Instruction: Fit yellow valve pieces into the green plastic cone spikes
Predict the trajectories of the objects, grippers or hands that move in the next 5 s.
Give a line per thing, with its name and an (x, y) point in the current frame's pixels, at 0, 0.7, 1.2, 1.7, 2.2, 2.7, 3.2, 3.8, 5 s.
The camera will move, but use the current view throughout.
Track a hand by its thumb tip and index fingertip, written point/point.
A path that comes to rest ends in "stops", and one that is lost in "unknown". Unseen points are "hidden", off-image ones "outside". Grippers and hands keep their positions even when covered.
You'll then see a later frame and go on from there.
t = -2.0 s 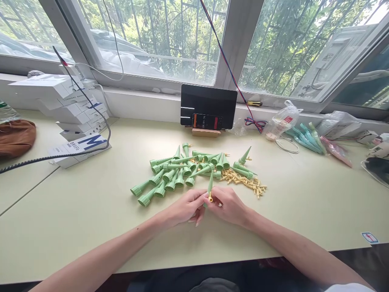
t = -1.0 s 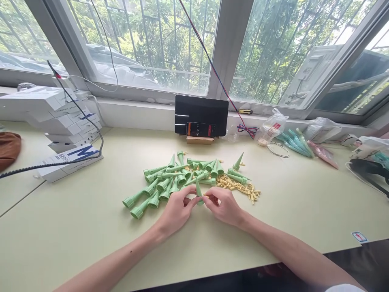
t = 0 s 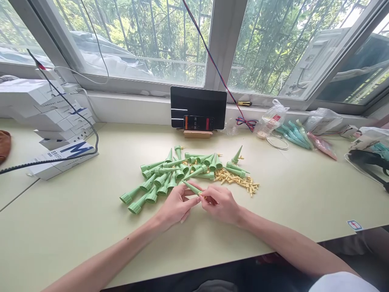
green plastic cone spike with yellow socket: (193, 189) (194, 189) (193, 188) (193, 189) (194, 186) (193, 182) (193, 181) (195, 186) (194, 192)
left hand: (204, 195)/(201, 194) (205, 195)/(202, 192) (202, 193)/(201, 190) (203, 194)/(202, 191) (200, 191)/(197, 188) (194, 188)/(194, 186) (195, 187)/(192, 181) (198, 187)/(195, 183) (202, 209)/(210, 208)
right hand: (203, 196)/(204, 202) (203, 196)/(205, 203) (203, 196)/(201, 199) (203, 196)/(202, 201) (203, 192)/(200, 190) (207, 184)/(204, 182) (224, 166)/(222, 167) (220, 168)/(220, 175) (222, 171)/(220, 175)

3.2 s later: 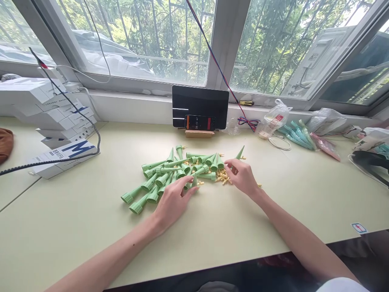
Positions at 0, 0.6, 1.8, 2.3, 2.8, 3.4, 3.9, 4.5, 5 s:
green plastic cone spike with yellow socket: (194, 181) (197, 186) (196, 192) (197, 193) (195, 194) stops
small yellow valve piece: hidden hidden hidden hidden (222, 173) (212, 178) (202, 192) (203, 190) (202, 188)
left hand: (196, 187)/(194, 181) (200, 187)/(197, 183) (204, 209)/(212, 208) (200, 213)/(212, 214) (204, 214)/(210, 217) (200, 194)/(202, 192) (201, 191)/(201, 198) stops
right hand: (226, 166)/(224, 167) (222, 168)/(221, 175) (223, 171)/(222, 175) (223, 172)/(223, 177) (224, 172)/(223, 176) (216, 179)/(213, 181) (207, 194)/(203, 194) (206, 193)/(202, 192) (207, 191)/(201, 191)

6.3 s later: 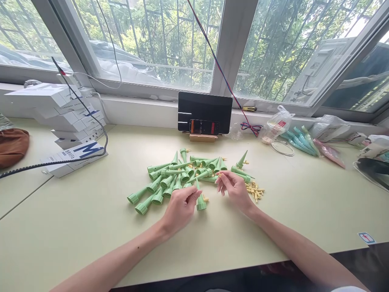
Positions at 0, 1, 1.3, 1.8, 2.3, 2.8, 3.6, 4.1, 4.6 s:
green plastic cone spike with yellow socket: (200, 200) (200, 200) (200, 200) (200, 196) (200, 188) (200, 188) (203, 190) (201, 188) (198, 187)
left hand: (200, 191)/(193, 206) (209, 201)/(205, 192) (209, 204)/(205, 192) (206, 203)/(206, 192) (204, 194)/(204, 183) (204, 195)/(206, 184) (207, 195)/(207, 184) stops
right hand: (221, 175)/(217, 176) (220, 177)/(217, 176) (220, 177)/(217, 176) (220, 177)/(216, 177) (220, 178)/(215, 178) (219, 180)/(214, 179) stops

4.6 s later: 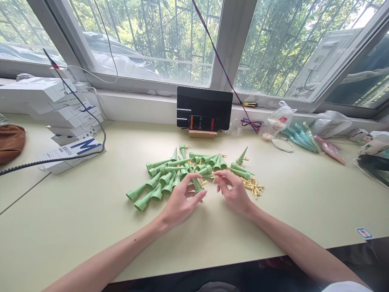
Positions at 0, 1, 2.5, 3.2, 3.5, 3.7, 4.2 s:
small yellow valve piece: (213, 174) (214, 177) (212, 182) stops
left hand: (207, 191)/(204, 180) (205, 190)/(205, 174) (205, 189)/(203, 171) (204, 190)/(202, 171) (205, 191)/(204, 176) (206, 191)/(206, 180) (206, 191)/(206, 182)
right hand: (217, 179)/(213, 177) (216, 181)/(215, 178) (214, 184)/(212, 181) stops

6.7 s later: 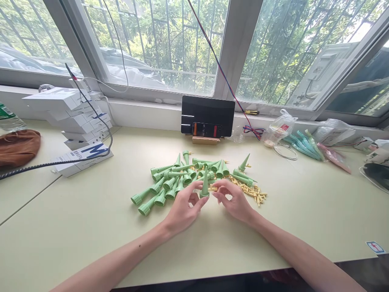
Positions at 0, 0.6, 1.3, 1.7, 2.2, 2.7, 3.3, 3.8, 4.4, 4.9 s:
right hand: (215, 193)/(213, 189) (215, 191)/(214, 195) (214, 193)/(212, 189) (214, 192)/(213, 194) (214, 192)/(213, 192) (215, 191)/(214, 193) (215, 191)/(213, 192) (214, 192)/(214, 196) stops

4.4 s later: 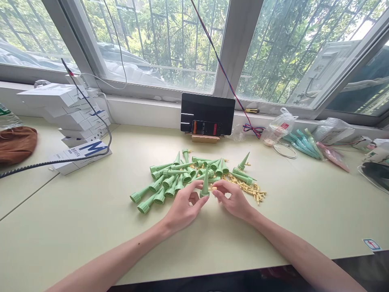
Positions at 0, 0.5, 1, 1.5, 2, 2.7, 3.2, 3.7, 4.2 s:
green plastic cone spike with yellow socket: (205, 185) (205, 185) (207, 187) (205, 185) (205, 185) (205, 187) (201, 190) stops
small yellow valve piece: (213, 188) (214, 189) (215, 192) (213, 188) (213, 189) (212, 190) (210, 194) (209, 194) (209, 197)
left hand: (209, 197)/(207, 187) (209, 197)/(206, 188) (209, 199)/(207, 189) (208, 196)/(207, 187) (209, 197)/(206, 188) (209, 197)/(206, 190) (209, 196)/(209, 197) (209, 196)/(208, 197) (211, 197)/(211, 197)
right hand: (214, 191)/(213, 192) (213, 191)/(214, 193) (215, 190)/(218, 201) (213, 191)/(213, 191) (213, 191)/(215, 192) (213, 192)/(214, 195) (211, 196)/(210, 197) (211, 197)/(209, 195) (215, 200)/(209, 200)

